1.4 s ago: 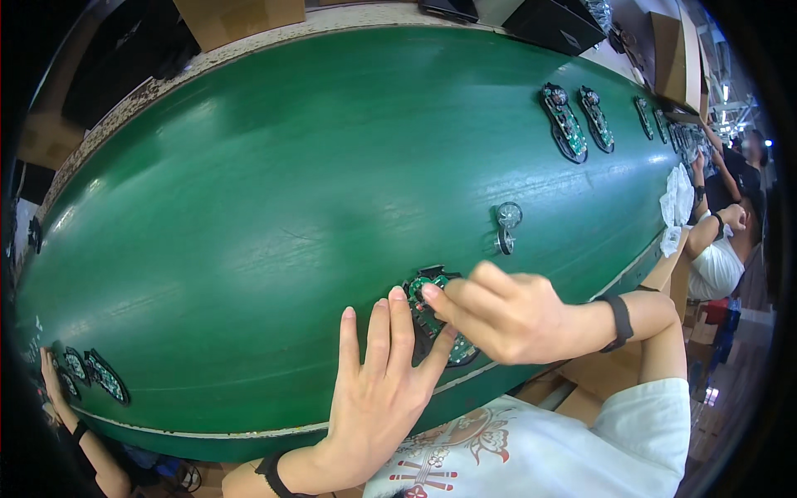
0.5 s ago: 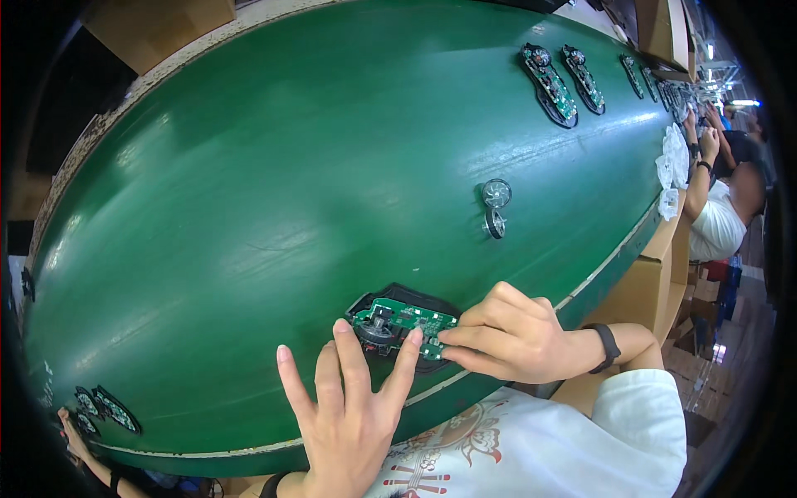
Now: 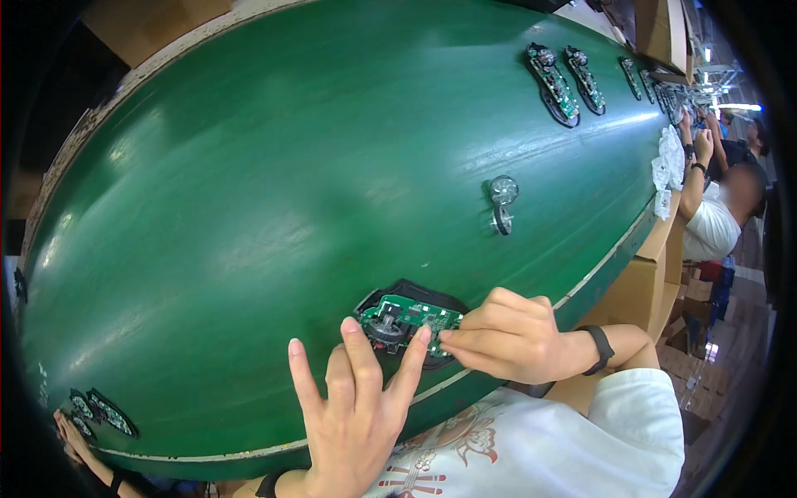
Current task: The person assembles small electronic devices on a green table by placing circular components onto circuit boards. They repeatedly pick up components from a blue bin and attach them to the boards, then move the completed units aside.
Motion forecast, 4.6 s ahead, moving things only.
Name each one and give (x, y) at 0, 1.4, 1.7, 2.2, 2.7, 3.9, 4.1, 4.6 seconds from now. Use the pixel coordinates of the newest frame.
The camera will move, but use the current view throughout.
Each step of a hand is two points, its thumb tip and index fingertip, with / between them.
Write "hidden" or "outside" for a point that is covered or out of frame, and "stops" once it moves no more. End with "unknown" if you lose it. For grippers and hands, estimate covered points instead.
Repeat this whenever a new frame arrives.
black mouse base with green circuit board: (408, 326) (382, 130) (516, 70) stops
black mouse base with green circuit board: (112, 412) (112, 412) (112, 412) (112, 412) (335, 382) (445, 323) (442, 331) (449, 316)
black mouse base with green circuit board: (83, 406) (83, 406) (83, 406) (83, 406) (174, 360) (182, 337) stops
round spoked scroll wheel: (386, 329) (350, 104) (501, 41) stops
round spoked scroll wheel: (502, 219) (502, 219) (502, 219) (502, 219) (502, 219) (429, 295) (428, 293) (425, 289)
left hand: (366, 372)/(420, 330) (316, 420)/(285, 376) (196, 425)/(143, 410) (154, 409)/(104, 391) (341, 383)/(250, 333) (414, 355)/(443, 315) (416, 357)/(437, 317) (412, 359)/(443, 312)
right hand: (451, 345)/(448, 335) (451, 190)/(433, 154) (547, 145)/(549, 87) (500, 211)/(498, 175) (458, 253)/(441, 206) (461, 310)/(433, 289) (457, 309)/(410, 287) (468, 303)/(430, 272)

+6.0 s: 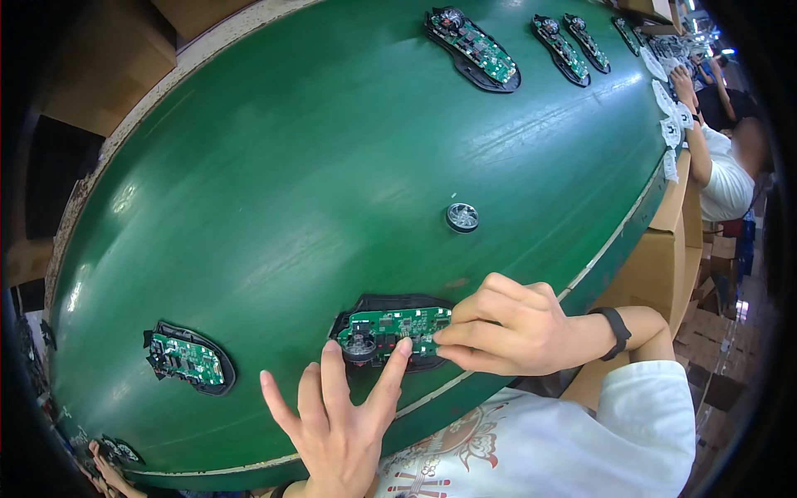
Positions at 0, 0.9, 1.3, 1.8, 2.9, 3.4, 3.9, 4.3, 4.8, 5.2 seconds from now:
black mouse base with green circuit board: (396, 331) (398, 332) (350, 99) (397, 77) stops
black mouse base with green circuit board: (189, 357) (189, 357) (201, 337) (361, 339) (372, 334) (386, 325) (390, 318) (392, 315) (381, 327) (396, 322)
round spoked scroll wheel: (359, 345) (353, 344) (310, 77) (370, 45) stops
round spoked scroll wheel: (462, 217) (462, 217) (462, 217) (462, 217) (372, 294) (375, 292) (371, 285) (366, 296) (350, 339) (365, 336)
left hand: (376, 392)/(396, 345) (293, 412)/(243, 333) (261, 388)/(198, 326) (373, 392)/(396, 339) (362, 379)/(383, 331) (362, 373)/(389, 328) (375, 373)/(392, 323) (369, 369)/(392, 317) (360, 393)/(389, 342) (372, 390)/(401, 332)
right hand: (450, 342)/(452, 333) (479, 328)/(445, 319) (397, 163)/(382, 118) (498, 221)/(491, 176) (401, 318)/(345, 289) (407, 315)/(384, 286) (411, 314)/(377, 279) (424, 314)/(377, 274) (436, 335)/(434, 325) (443, 332)/(436, 321)

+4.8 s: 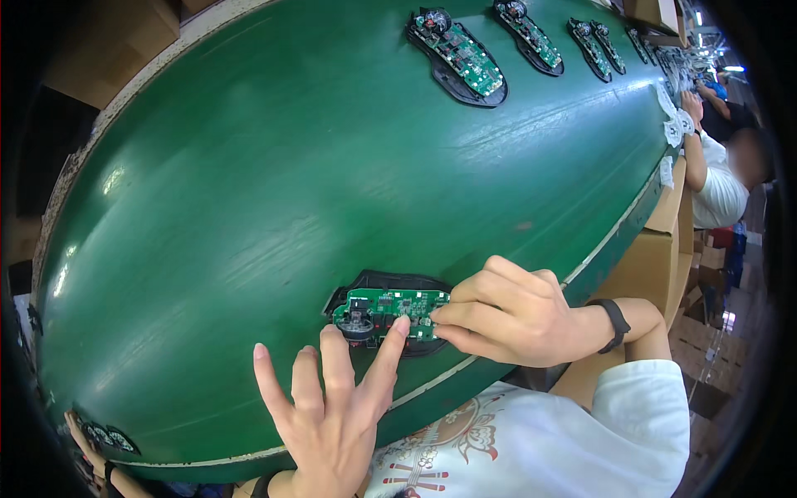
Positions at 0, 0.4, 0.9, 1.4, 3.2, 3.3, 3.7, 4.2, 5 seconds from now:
black mouse base with green circuit board: (391, 314) (405, 309) (412, 305) (423, 298) (486, 71) stops
black mouse base with green circuit board: (121, 439) (121, 439) (121, 439) (121, 439) (121, 439) (121, 439) (121, 439) (121, 439) (160, 429)
round spoked scroll wheel: (356, 325) (371, 322) (380, 319) (394, 310) (462, 30) stops
left hand: (365, 381)/(400, 329) (377, 377)/(413, 319) (387, 375)/(423, 317) (401, 349)/(435, 304) unknown
right hand: (447, 324)/(448, 314) (453, 320)/(449, 309) (465, 314)/(456, 304) (480, 312)/(463, 301) outside outside outside outside (491, 11)/(487, 16)

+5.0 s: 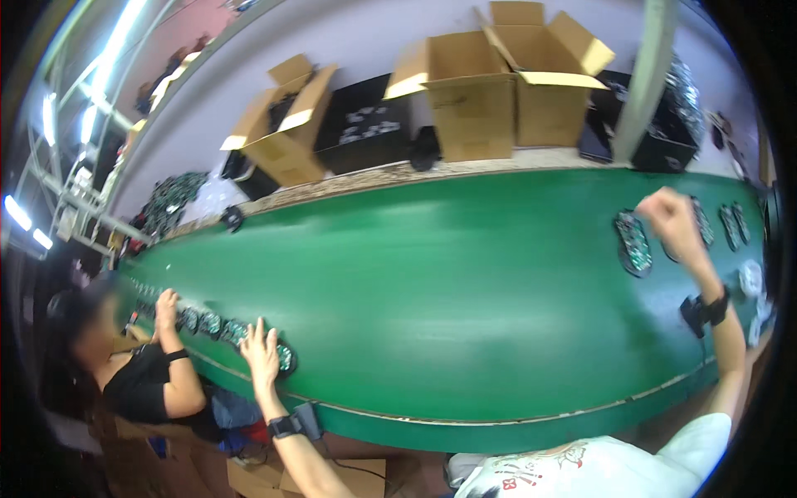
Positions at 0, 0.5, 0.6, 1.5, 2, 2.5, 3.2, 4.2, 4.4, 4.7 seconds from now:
black mouse base with green circuit board: (280, 357) (336, 366) (350, 368) (533, 364) (552, 365) (569, 362) (571, 356) (562, 367) stops
black mouse base with green circuit board: (237, 334) (365, 328) (415, 318) (498, 294) stops
round spoked scroll wheel: hidden hidden hidden (637, 331) (627, 333) (566, 341) (568, 336) (553, 352) stops
left hand: (274, 330)/(262, 317) (420, 351)/(397, 315) (462, 353)/(449, 315) (515, 405)/(538, 362) (512, 415)/(552, 371) (537, 395)/(565, 368) (538, 388)/(566, 366) (519, 395)/(560, 375) stops
right hand: (648, 207)/(647, 209) (584, 337)/(587, 320) (582, 335)/(584, 311) (632, 352)/(632, 317) (615, 359)/(616, 329) (571, 363)/(562, 335) (583, 358)/(572, 332) (586, 391)/(587, 378) (575, 397)/(578, 386) (572, 396)/(576, 385)

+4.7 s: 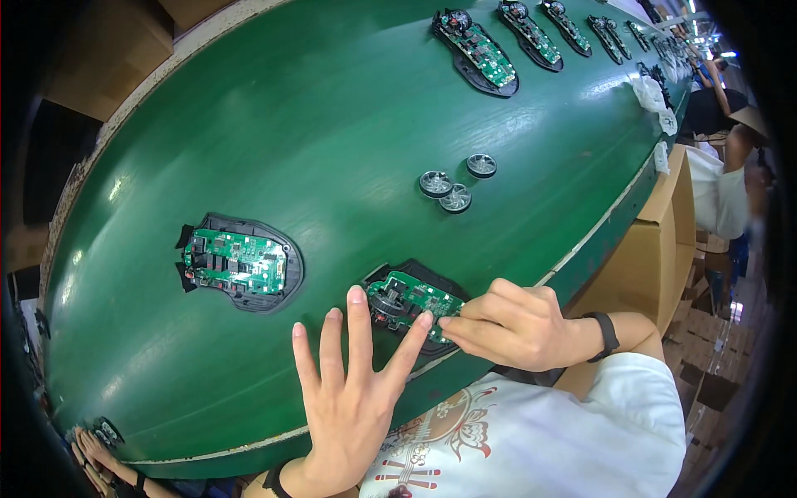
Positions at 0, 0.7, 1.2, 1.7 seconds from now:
black mouse base with green circuit board: (415, 308) (426, 307) (304, 137) (302, 130)
black mouse base with green circuit board: (240, 261) (240, 261) (240, 261) (312, 289)
round spoked scroll wheel: (389, 303) (393, 301) (269, 111) (272, 100)
round spoked scroll wheel: (455, 198) (455, 198) (456, 195) (436, 232)
left hand: (383, 360)/(425, 314) (399, 353)/(419, 316) (291, 175)/(289, 128) (346, 345)/(342, 279)
right hand: (455, 330)/(453, 319) (484, 282)/(479, 262) (453, 215)/(463, 182) (443, 254)/(430, 213)

